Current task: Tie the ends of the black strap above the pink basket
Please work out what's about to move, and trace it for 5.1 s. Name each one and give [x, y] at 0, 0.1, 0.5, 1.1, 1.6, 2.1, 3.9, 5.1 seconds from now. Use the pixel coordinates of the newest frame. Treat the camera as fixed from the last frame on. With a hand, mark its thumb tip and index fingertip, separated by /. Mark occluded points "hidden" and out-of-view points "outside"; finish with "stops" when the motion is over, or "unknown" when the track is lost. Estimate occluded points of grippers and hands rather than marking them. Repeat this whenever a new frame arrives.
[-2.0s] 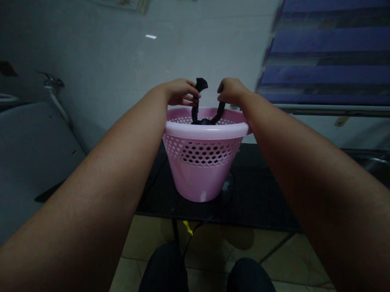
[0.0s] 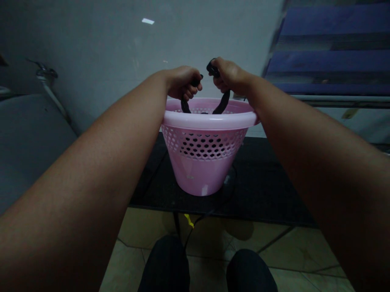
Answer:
left hand: [204, 82]/[200, 85] [204, 80]/[200, 87] [200, 86]/[204, 95] [198, 84]/[199, 86] [201, 81]/[207, 81] [203, 83]/[207, 83] [205, 83]/[208, 81] [204, 79]/[205, 77]
right hand: [211, 65]/[211, 76] [215, 58]/[211, 73] [210, 66]/[206, 74] [210, 71]/[211, 77] [208, 75]/[209, 74] [208, 78]/[208, 80] [204, 82]/[206, 84] [206, 78]/[207, 81]

